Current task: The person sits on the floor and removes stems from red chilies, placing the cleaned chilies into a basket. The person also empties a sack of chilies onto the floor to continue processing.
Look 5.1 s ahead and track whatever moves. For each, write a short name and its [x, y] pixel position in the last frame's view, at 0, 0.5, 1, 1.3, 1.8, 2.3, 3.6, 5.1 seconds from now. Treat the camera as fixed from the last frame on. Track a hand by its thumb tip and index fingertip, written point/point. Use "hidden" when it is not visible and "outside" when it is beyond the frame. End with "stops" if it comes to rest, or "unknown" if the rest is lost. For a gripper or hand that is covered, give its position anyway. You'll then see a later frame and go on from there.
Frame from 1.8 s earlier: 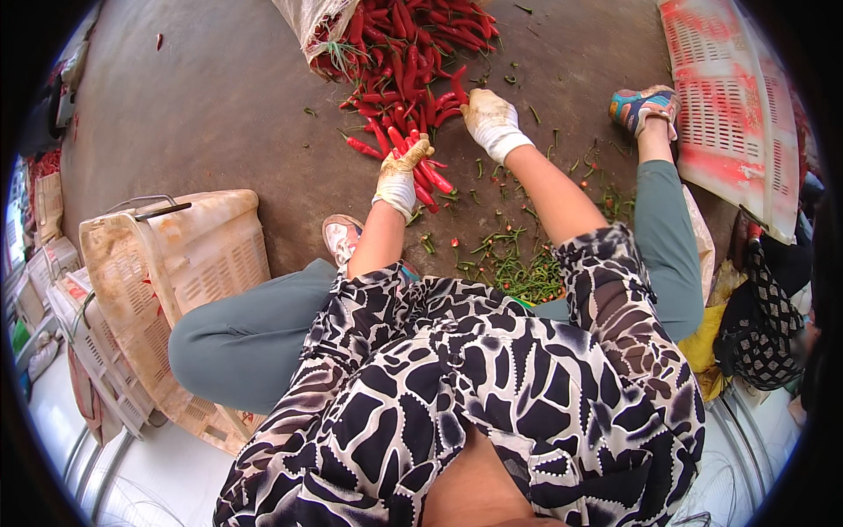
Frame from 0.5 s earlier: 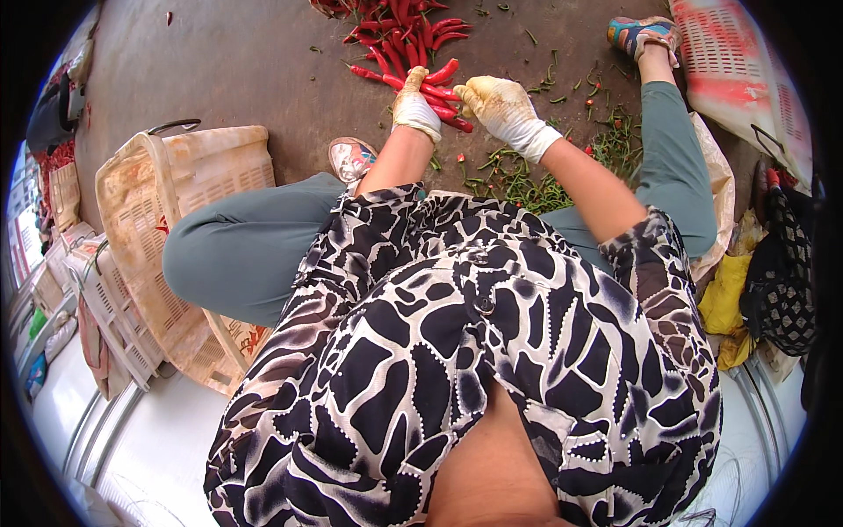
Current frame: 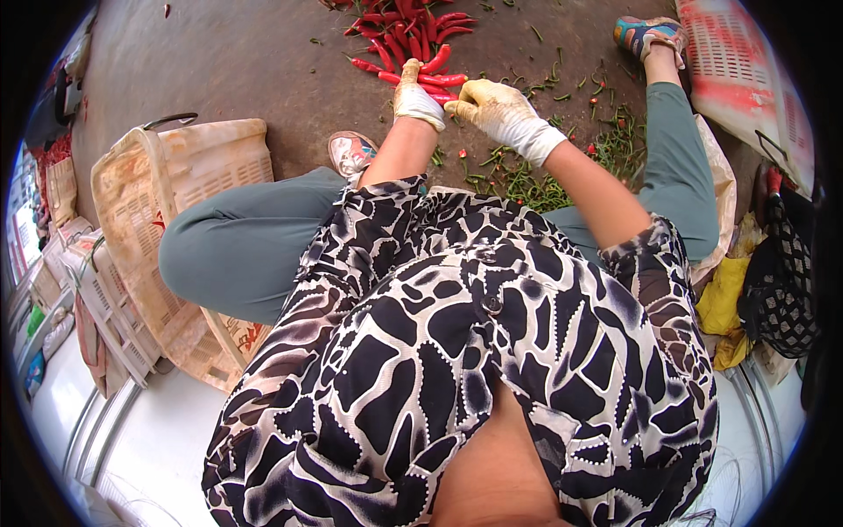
bunch of red chilies: [432, 84] [427, 51] [299, 42] [392, 59] [458, 76] [479, 71] hidden hidden
left hand: [406, 60]/[419, 63] [401, 24]/[405, 27] [253, 29]/[284, 21] [382, 22]/[390, 18] [475, 44]/[479, 41] [463, 35]/[455, 37] [120, 144]/[114, 124] [444, 84]/[443, 96]
right hand: [454, 108]/[471, 107] [465, 75]/[460, 95] [460, 12]/[453, 4] [486, 36]/[484, 39] [496, 88]/[497, 97] [505, 110]/[496, 125] [497, 112]/[496, 106] [456, 51]/[447, 58]

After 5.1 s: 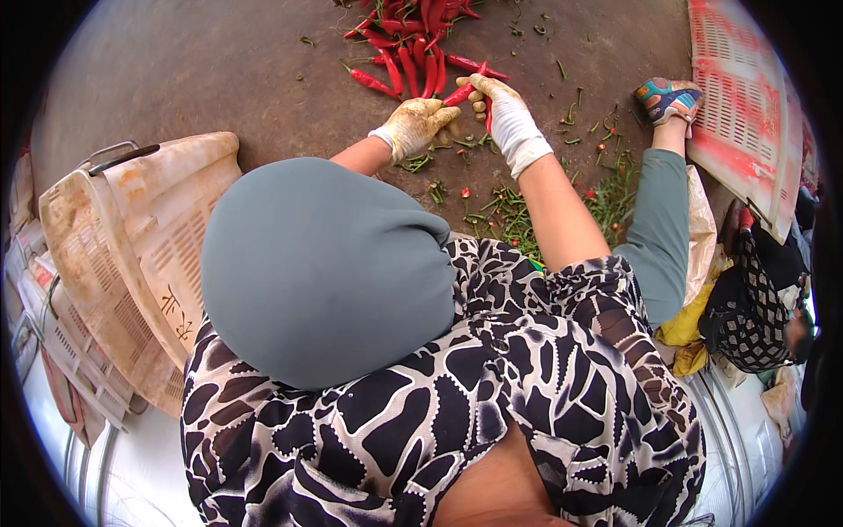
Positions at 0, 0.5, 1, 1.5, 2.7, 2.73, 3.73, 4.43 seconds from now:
bunch of red chilies: [472, 97] [453, 114] hidden hidden hidden hidden [486, 50] [452, 145]
left hand: [458, 114]/[452, 125] [438, 164]/[428, 164] [455, 135]/[442, 132] [448, 150]/[441, 144] [466, 156]/[464, 155] [466, 155]/[464, 155] [430, 123]/[437, 123] [443, 132]/[447, 120]
right hand: [475, 77]/[463, 83] [452, 109]/[455, 109] [445, 136]/[459, 127] [443, 156]/[451, 144] [446, 162]/[440, 149] [445, 161]/[438, 147] [489, 65]/[497, 53] [440, 150]/[443, 148]

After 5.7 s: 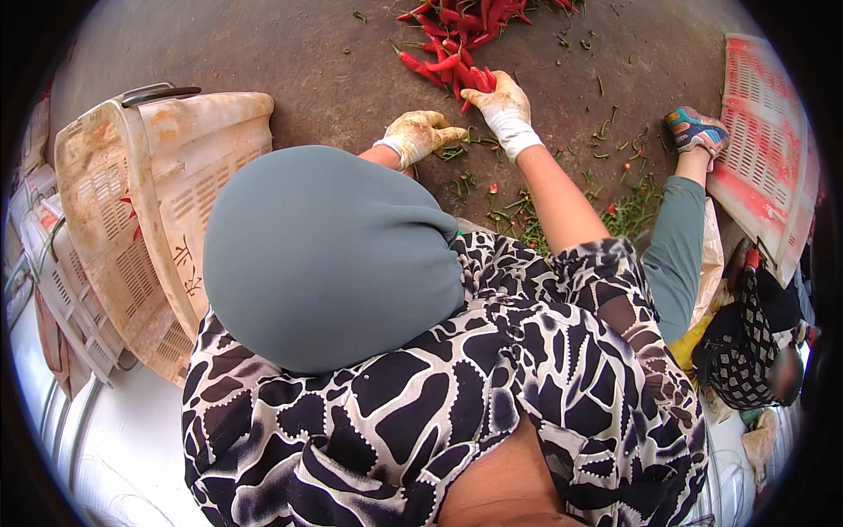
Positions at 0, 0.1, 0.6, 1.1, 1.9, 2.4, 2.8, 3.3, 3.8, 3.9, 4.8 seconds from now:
bunch of red chilies: [476, 83] [469, 78] [465, 145] [487, 72] [134, 213] stops
bunch of red chilies: hidden hidden hidden hidden hidden [405, 91] [344, 113] [427, 122] [412, 104] [426, 92] [462, 97]
red chili with green stem: [418, 67] [418, 67] [418, 67] [418, 67] [418, 67] [418, 67] [425, 68] [435, 69] hidden hidden hidden
left hand: [458, 131]/[445, 125] [455, 118]/[451, 116] [468, 103]/[463, 100] [446, 123]/[446, 123] [420, 107]/[428, 119] [378, 77]/[399, 81] [346, 69]/[354, 75] [451, 118]/[457, 127] [429, 80]/[439, 86] [448, 88]/[451, 94] [478, 99]/[477, 97]
right hand: [467, 96]/[485, 85] [460, 89]/[476, 79] [452, 137]/[450, 133] [475, 71]/[488, 65] [432, 82]/[440, 73] [421, 91]/[431, 92] [388, 65]/[394, 62] [460, 60]/[448, 60] [417, 108]/[418, 125] [428, 118]/[432, 132] [514, 81]/[510, 82]

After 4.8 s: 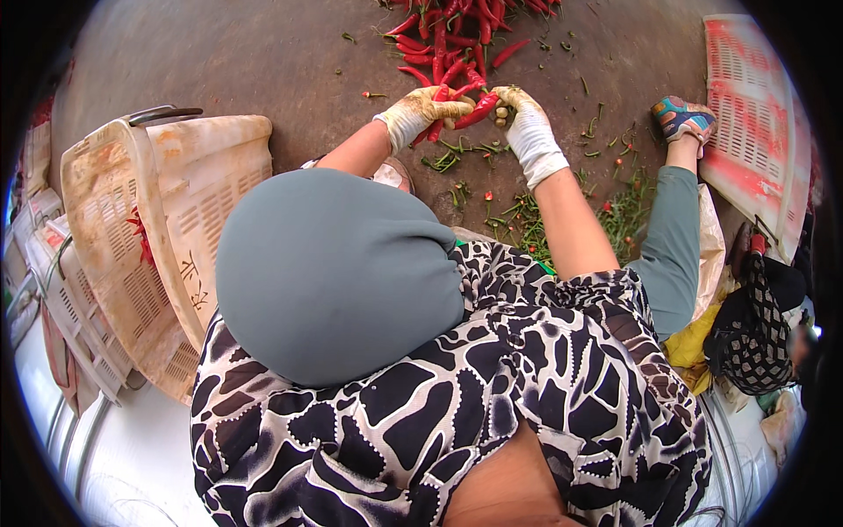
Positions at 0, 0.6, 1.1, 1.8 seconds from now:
bunch of red chilies: [450, 108] [442, 156] [396, 134] [406, 129]
left hand: [466, 109]/[465, 108] [464, 157]/[467, 159] [413, 112]/[419, 111] [413, 100]/[420, 104]
right hand: [499, 89]/[495, 90] [510, 123]/[513, 125] [446, 136]/[462, 133] [498, 108]/[510, 116]

